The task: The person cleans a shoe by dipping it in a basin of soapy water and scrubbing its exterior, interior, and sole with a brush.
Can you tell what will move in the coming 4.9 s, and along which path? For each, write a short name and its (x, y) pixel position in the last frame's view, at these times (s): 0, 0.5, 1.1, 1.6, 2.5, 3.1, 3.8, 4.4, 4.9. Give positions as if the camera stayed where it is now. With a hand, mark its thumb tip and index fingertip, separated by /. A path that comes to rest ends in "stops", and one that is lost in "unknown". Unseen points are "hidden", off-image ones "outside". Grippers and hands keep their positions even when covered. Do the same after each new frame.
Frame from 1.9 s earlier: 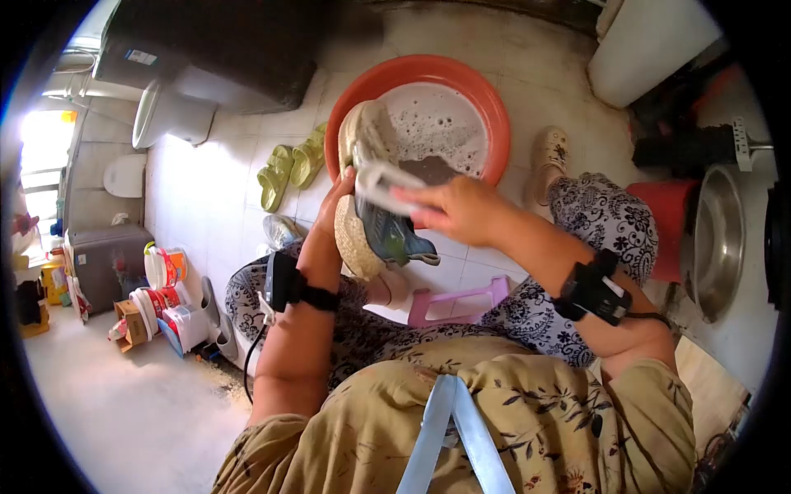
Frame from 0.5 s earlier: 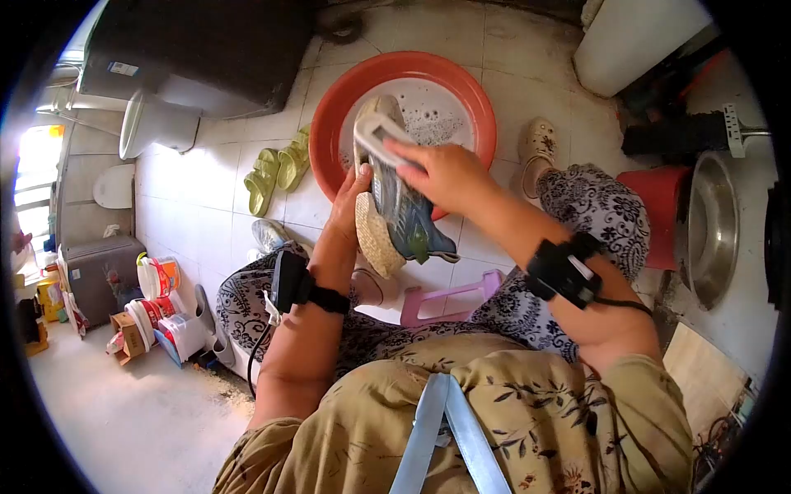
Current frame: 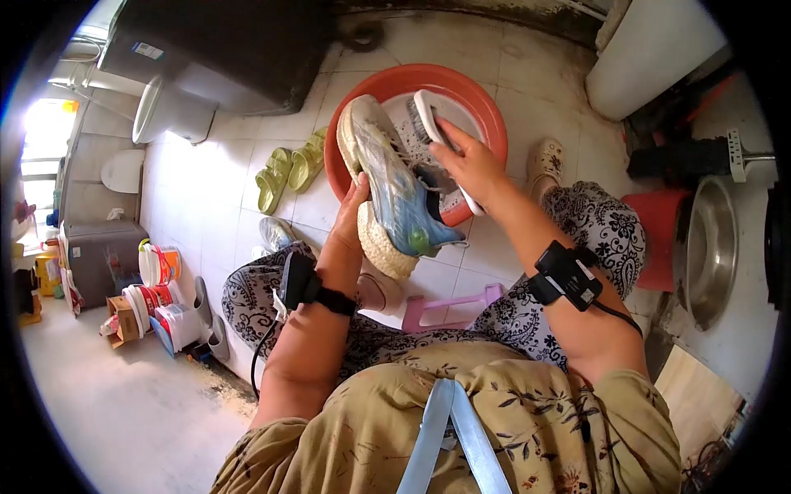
blue and cream sneaker: (388, 188) (388, 194) (390, 202) (388, 202) (402, 203) (410, 193) (400, 193) (403, 194) (408, 197)
white and gray scrub brush: (442, 146) (416, 176) (409, 178) (407, 184) (446, 181) (445, 167) (419, 207) (414, 167) (421, 133)
left hand: (362, 170)/(378, 158) (373, 169)/(399, 169) (369, 168)/(394, 168) (358, 170)/(396, 176) (373, 181)/(421, 182) (386, 182)/(413, 184) (383, 177)/(411, 183) (393, 177)/(405, 173) (401, 185)/(408, 177)
right hand: (429, 149)/(435, 121) (411, 182)/(403, 146) (418, 196)/(405, 171) (415, 210)/(401, 186) (425, 183)/(430, 164) (438, 187)/(454, 136) (424, 221)/(418, 189) (423, 169)/(416, 140) (419, 136)/(418, 110)

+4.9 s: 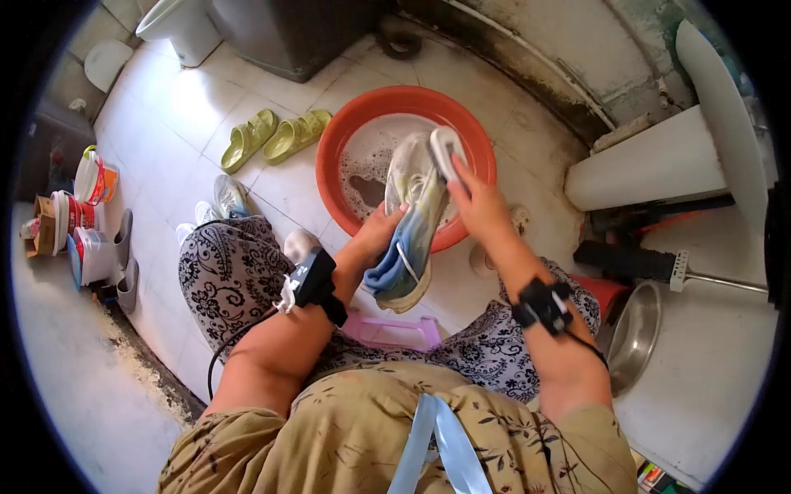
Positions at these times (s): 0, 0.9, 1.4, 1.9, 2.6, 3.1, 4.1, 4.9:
blue and cream sneaker: (409, 217) (411, 217) (402, 216) (411, 225) (402, 216) (408, 211) (401, 166) (398, 167)
white and gray scrub brush: (454, 167) (423, 213) (420, 216) (438, 207) (421, 211) (447, 179) (512, 172) (514, 180)
left hand: (412, 204)/(414, 199) (407, 209)/(395, 199) (402, 205)/(387, 197) (407, 203)/(400, 202) (388, 188)/(379, 198) (393, 188)/(382, 199) (404, 184)/(402, 156) (396, 178)/(380, 160)
right hand: (453, 170)/(458, 145) (423, 227)/(419, 193) (421, 240)/(418, 209) (435, 212)/(437, 185) (421, 239)/(417, 210) (450, 205)/(453, 177) (509, 185)/(509, 164) (511, 185)/(511, 167)

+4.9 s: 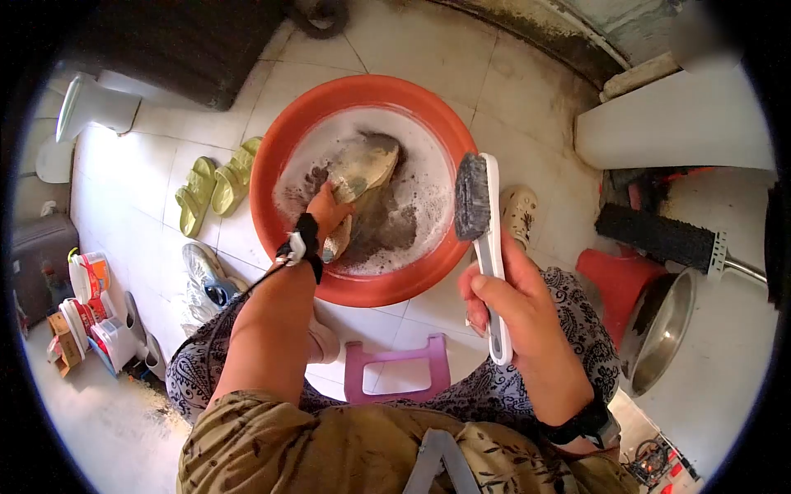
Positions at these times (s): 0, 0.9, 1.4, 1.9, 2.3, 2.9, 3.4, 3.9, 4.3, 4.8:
blue and cream sneaker: (355, 185) (351, 194) (346, 189) (344, 213) (363, 231) (366, 239) (370, 230) (369, 245) (365, 253) (377, 247)
white and gray scrub brush: (486, 249) (468, 252) (473, 241) (480, 254) (446, 228) (422, 214) (421, 227) (409, 229) (424, 239) (453, 232)
left hand: (354, 203)/(332, 182) (371, 210)/(332, 181) (356, 224)/(342, 192) (336, 220)/(340, 202) (367, 251)/(340, 208) (384, 274)/(348, 218) (379, 250)/(340, 208) (348, 248)/(351, 227) (351, 260)/(343, 225) (364, 274)/(344, 229)
right hand: (477, 275)/(483, 213) (461, 283)/(462, 226) (466, 266)/(464, 223) (458, 273)/(454, 271) (403, 242)/(426, 218) (411, 247)/(419, 214) (398, 246)/(408, 219) (390, 239)/(408, 229) (411, 225)/(396, 224) (430, 234)/(379, 232)

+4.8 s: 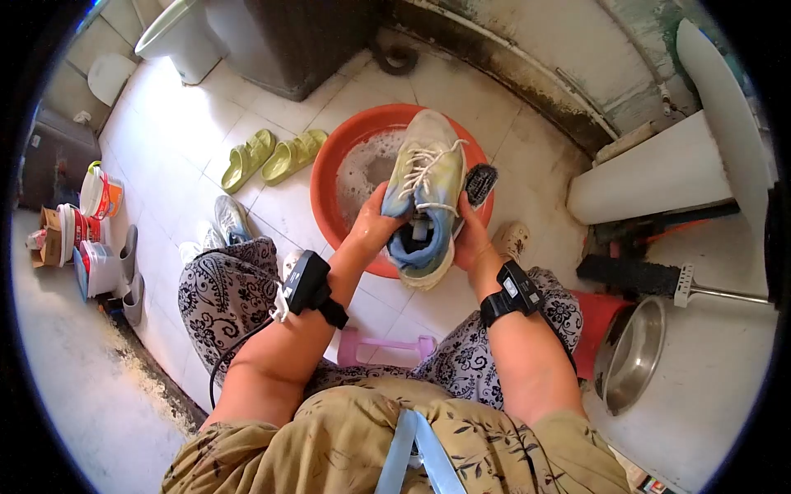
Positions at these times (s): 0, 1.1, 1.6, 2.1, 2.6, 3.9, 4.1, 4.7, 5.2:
blue and cream sneaker: (425, 198) (432, 198) (428, 201) (425, 196) (431, 206) (442, 175) (442, 172) (448, 165) (423, 173)
white and gray scrub brush: (476, 196) (485, 190) (474, 187) (485, 186) (472, 189) (487, 191) (485, 193) (486, 196) (503, 185)
left hand: (412, 213)/(404, 183) (399, 231)/(401, 228) (404, 222)/(408, 207) (366, 177)/(368, 175) (391, 156)/(379, 170) (371, 163)/(385, 162) (362, 162)/(371, 168) (387, 172)/(411, 167) (388, 179)/(406, 168)
right hand: (464, 190)/(426, 193) (457, 186)/(448, 180) (447, 190)/(440, 184) (465, 183)/(449, 175) (457, 191)/(435, 186) (460, 190)/(454, 175) (457, 193)/(456, 177) (451, 200)/(448, 174) (479, 192)/(491, 178)

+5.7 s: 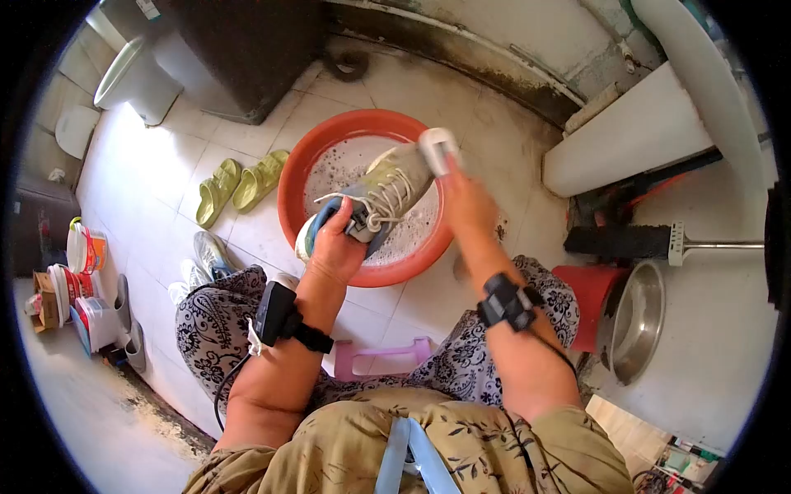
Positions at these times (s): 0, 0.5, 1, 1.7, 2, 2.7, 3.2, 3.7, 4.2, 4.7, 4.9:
blue and cream sneaker: (373, 200) (357, 195) (364, 191) (366, 186) (373, 182) (372, 189) (365, 199) (369, 200) (371, 198) (351, 206) (345, 204)
white and gray scrub brush: (446, 167) (461, 155) (462, 160) (472, 159) (405, 195) (419, 187) (408, 180) (453, 157) (466, 166) (432, 180) (440, 165)
left hand: (343, 194)/(364, 188) (334, 191)/(349, 186) (342, 191)/(353, 185) (332, 185)/(347, 177) (321, 183)/(343, 174) (337, 191)/(354, 184) (323, 186)/(353, 181) (326, 191)/(348, 187) (344, 199)/(360, 191) (353, 206)/(363, 199) (366, 209)/(366, 199)
right hand: (454, 176)/(458, 158) (454, 170)/(462, 146) (455, 175)/(462, 152) (464, 177)/(471, 153) (413, 211)/(409, 182) (423, 202)/(419, 175) (408, 213)/(407, 181) (445, 177)/(454, 148) (464, 178)/(468, 160) (440, 193)/(439, 172) (437, 185)/(436, 159)

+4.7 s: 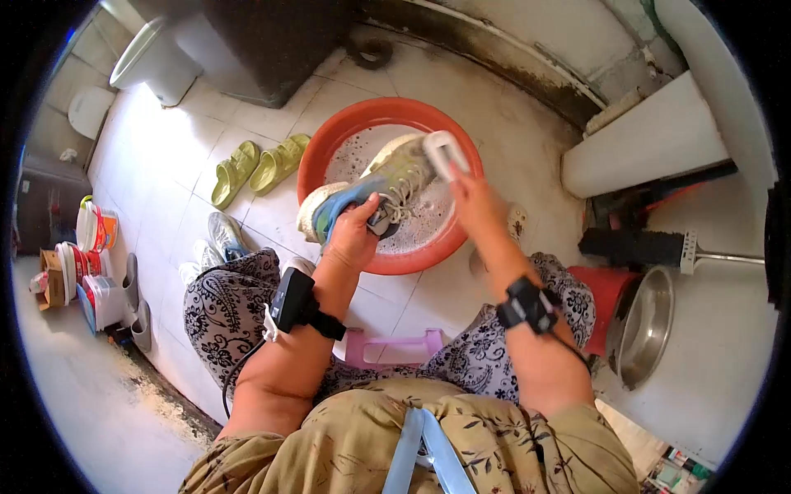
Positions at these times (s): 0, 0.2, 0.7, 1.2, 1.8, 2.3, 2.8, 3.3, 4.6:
blue and cream sneaker: (371, 190) (364, 188) (365, 180) (372, 178) (391, 177) (389, 178) (397, 178) (393, 169) (391, 188)
white and gray scrub brush: (454, 168) (463, 153) (474, 162) (480, 172) (436, 166) (422, 183) (459, 162) (427, 188) (473, 161)
left hand: (373, 190)/(383, 184) (386, 194)/(386, 184) (395, 200)/(389, 182) (385, 195)/(381, 178) (371, 182)/(381, 168) (354, 177)/(369, 168) (350, 180)/(369, 170) (352, 175)/(372, 165) (367, 189)/(379, 180)
right hand: (462, 182)/(461, 160) (459, 173)/(459, 147) (469, 178)/(471, 154) (477, 181)/(480, 165) (447, 183)/(447, 157) (419, 200)/(420, 171) (443, 183)/(447, 165) (435, 192)/(437, 172) (465, 173)/(470, 154)

